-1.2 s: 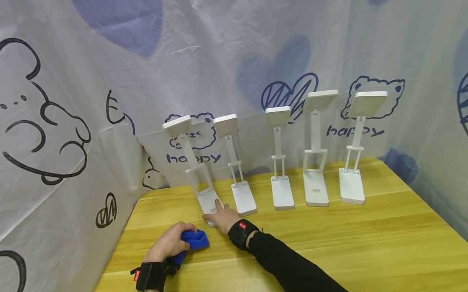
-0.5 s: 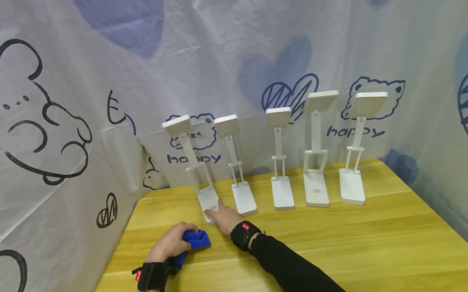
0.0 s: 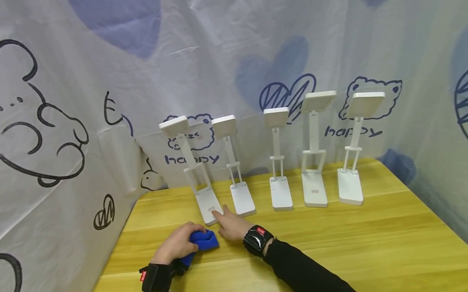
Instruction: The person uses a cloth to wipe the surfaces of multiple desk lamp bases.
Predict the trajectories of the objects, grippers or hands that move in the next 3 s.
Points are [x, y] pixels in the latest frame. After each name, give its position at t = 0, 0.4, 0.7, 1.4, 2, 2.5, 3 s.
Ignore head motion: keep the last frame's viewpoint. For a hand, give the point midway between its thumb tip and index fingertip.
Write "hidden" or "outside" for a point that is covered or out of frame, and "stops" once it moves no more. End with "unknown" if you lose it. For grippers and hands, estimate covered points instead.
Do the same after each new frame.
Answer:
blue cloth with black trim: [203, 243] [212, 240] [227, 239] [249, 235] [264, 242] [282, 251] [283, 254]
left hand: [203, 235] [214, 231] [228, 230] [247, 222] [250, 219] [266, 242] [263, 238]
right hand: [215, 217] [220, 223] [227, 228] [248, 222] [269, 216] [277, 221] [276, 223]

